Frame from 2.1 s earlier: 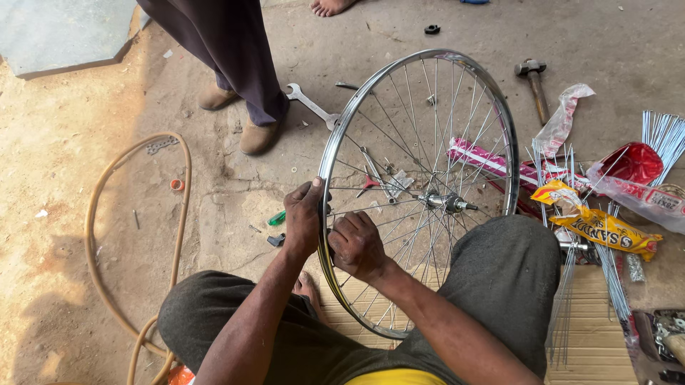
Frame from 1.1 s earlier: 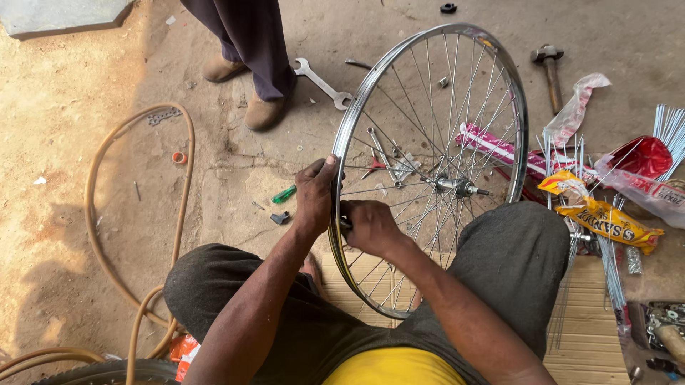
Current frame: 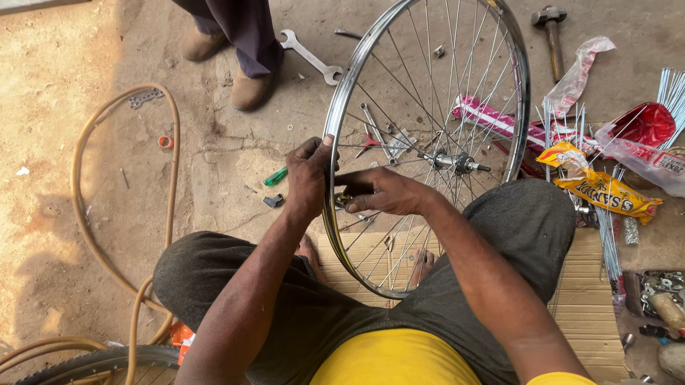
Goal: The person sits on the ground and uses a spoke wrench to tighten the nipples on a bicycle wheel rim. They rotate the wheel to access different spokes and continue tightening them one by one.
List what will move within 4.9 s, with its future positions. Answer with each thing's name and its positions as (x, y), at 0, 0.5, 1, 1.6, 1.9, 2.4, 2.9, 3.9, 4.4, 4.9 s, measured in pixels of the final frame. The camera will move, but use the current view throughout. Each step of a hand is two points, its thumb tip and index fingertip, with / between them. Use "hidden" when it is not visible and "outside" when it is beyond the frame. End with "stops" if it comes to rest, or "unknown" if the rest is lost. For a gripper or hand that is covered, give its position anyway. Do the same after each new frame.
chrome spoked bicycle wheel: (427, 145) (425, 149) (422, 165) (420, 151) (421, 153) (417, 153) (418, 156) (416, 154) (412, 151) (415, 148)
small round metal spoke wrench: (342, 200) (342, 204) (345, 200) (336, 201) (336, 197) (355, 189) (352, 194) (325, 213) (332, 202) (336, 204)
left hand: (329, 139)/(335, 159) (328, 139)/(333, 161) (330, 142)/(332, 164) (321, 139)/(329, 157) (321, 140)/(328, 158) (311, 137)/(319, 154) (304, 137)/(313, 156) (312, 137)/(318, 156) (318, 137)/(324, 155) (316, 135)/(324, 155)
right hand: (347, 210)/(333, 183) (336, 201)/(344, 197) (339, 223)/(343, 204) (347, 210)/(339, 198) (352, 195)/(342, 187) (359, 198)/(359, 187) (362, 198)/(356, 189) (328, 198)/(332, 204) (334, 208)/(321, 193) (329, 202)/(334, 189)

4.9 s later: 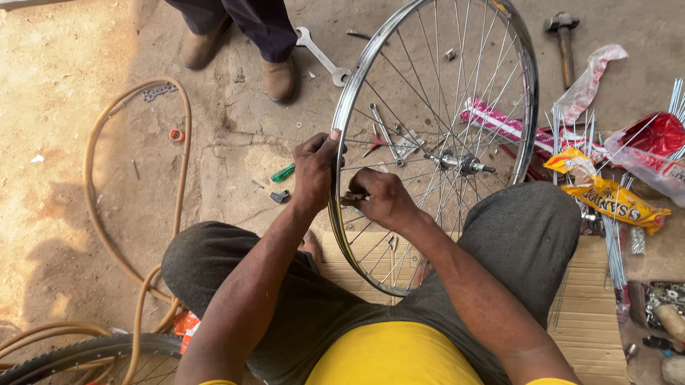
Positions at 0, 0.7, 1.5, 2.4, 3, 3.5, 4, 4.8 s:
small round metal spoke wrench: (352, 199) (367, 216) (352, 218) (355, 219) (371, 212) (352, 197) (347, 202) (378, 189)
left hand: (336, 129)/(342, 149) (338, 129)/(343, 148) (336, 128)/(342, 147) (339, 132)/(345, 148) (334, 133)/(340, 151) (332, 135)/(341, 150) (333, 139)/(340, 157) (341, 158)/(344, 176)
right hand: (345, 197)/(351, 183) (366, 221)/(367, 211) (356, 225)/(356, 217) (352, 234)/(345, 215) (365, 221)/(375, 209) (356, 198)/(351, 187) (349, 205)/(352, 193) (378, 193)/(380, 183)

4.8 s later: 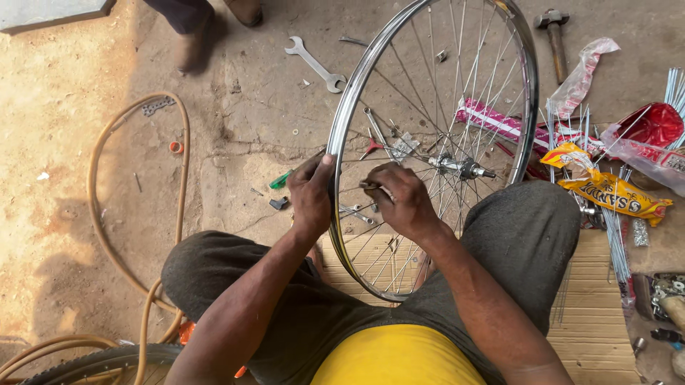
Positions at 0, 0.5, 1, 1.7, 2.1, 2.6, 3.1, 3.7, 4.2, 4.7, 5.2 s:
chrome spoked bicycle wheel: (433, 148) (420, 144) (415, 144) (418, 143) (418, 141) (416, 146) stops
small round metal spoke wrench: (369, 185) (339, 191) (338, 191) (337, 197) (344, 191) (355, 199) (356, 188) (335, 194) stops
left hand: (330, 156)/(335, 174) (326, 124)/(332, 137) (315, 124)/(327, 143) (319, 123)/(329, 138) stops
right hand: (369, 189)/(370, 179) (344, 202)/(343, 190) (345, 207)/(351, 193) (337, 202)/(334, 184) (337, 195)/(333, 180) (357, 191)/(344, 182) (354, 186)/(347, 179) (336, 192)/(331, 183) (336, 207)/(332, 188) stops

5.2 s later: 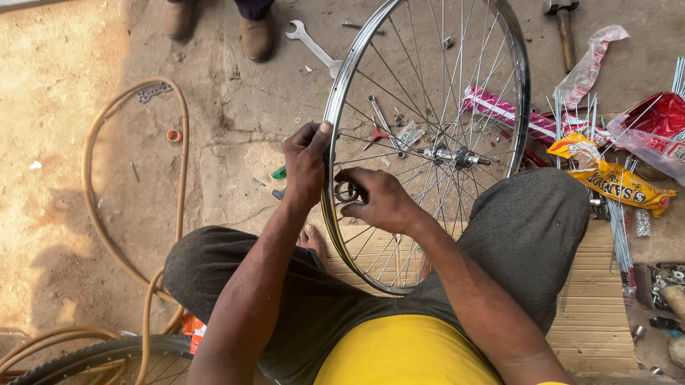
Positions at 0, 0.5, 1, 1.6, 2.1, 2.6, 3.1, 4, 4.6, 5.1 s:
small round metal spoke wrench: (346, 192) (346, 191) (345, 194) (374, 178) (367, 185) (349, 191) (345, 197) (358, 163) (350, 167) (353, 170)
left hand: (326, 123)/(333, 137) (327, 123)/(333, 139) (328, 123)/(335, 138) (321, 127)/(330, 141) (316, 128)/(323, 145) (317, 127)/(325, 145) (322, 130)/(330, 143) (323, 130)/(331, 143) (306, 127)/(329, 141) (316, 111)/(347, 132)
right hand: (341, 206)/(340, 184) (339, 204)/(340, 186) (347, 196)/(346, 183) (377, 184)/(378, 171) (367, 196)/(365, 182) (348, 203)/(354, 196) (346, 204)/(337, 186) (358, 177)/(363, 165) (346, 182)/(347, 158) (359, 188)/(356, 169)

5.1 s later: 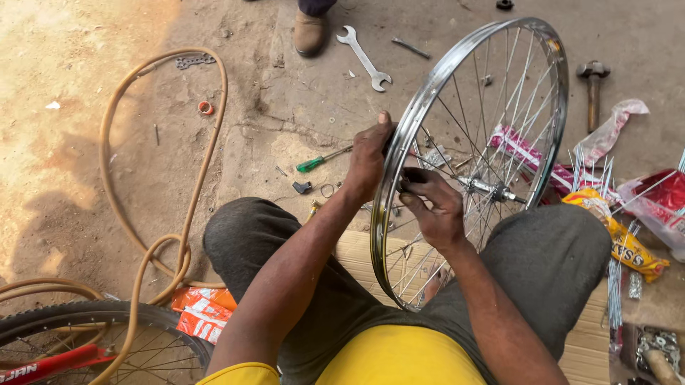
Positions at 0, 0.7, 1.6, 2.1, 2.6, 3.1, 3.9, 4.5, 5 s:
chrome spoked bicycle wheel: (471, 165) (456, 168) (443, 181) (456, 173) (456, 169) (448, 170) (442, 187) (419, 182) (420, 168)
small round metal spoke wrench: (404, 184) (407, 196) (374, 206) (378, 206) (375, 208) (376, 202) (381, 223) (372, 191) (387, 190)
left hand: (382, 120)/(403, 146) (412, 136)/(412, 149) (379, 120)/(381, 130) (381, 129)/(382, 136) (371, 149)/(375, 149) (369, 148)/(372, 149) (364, 154)/(367, 154) (65, 168)/outside outside
right hand: (404, 202)/(408, 184) (400, 208)/(403, 197) (367, 218)/(366, 200) (375, 221)/(367, 191) (375, 225)/(372, 196) (375, 221)/(376, 203) (362, 226)/(373, 216) (370, 199)/(372, 187) (384, 196)/(385, 188)

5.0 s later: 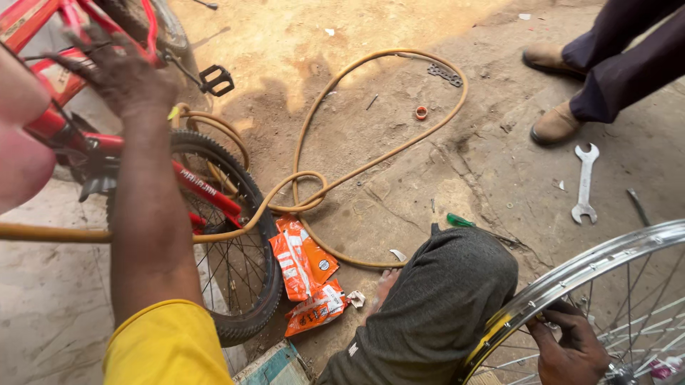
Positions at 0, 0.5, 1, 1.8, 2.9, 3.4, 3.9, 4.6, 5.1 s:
chrome spoked bicycle wheel: (599, 337) (619, 362) (616, 364) outside outside (635, 370) (650, 375) (659, 376) (674, 381)
small round metal spoke wrench: (541, 318) (532, 322) (528, 322) (519, 321) (502, 309) (540, 320) (513, 305) (541, 317) (564, 335)
left hand: (158, 64)/(103, 30) (167, 86)/(114, 60) (153, 89)/(115, 85) (623, 308)/(619, 265) (591, 287)/(597, 284) (598, 273)/(596, 274) (604, 277)/(605, 275) (604, 271)/(607, 270) (593, 289)/(594, 291)
right hand: (532, 319)/(540, 314) (525, 328)/(536, 319) (520, 326)/(529, 320) (508, 335)/(523, 321) (504, 313)/(509, 310) (523, 322)/(544, 332) (514, 305)/(518, 298) (528, 318)/(547, 324) (556, 340)/(572, 340)

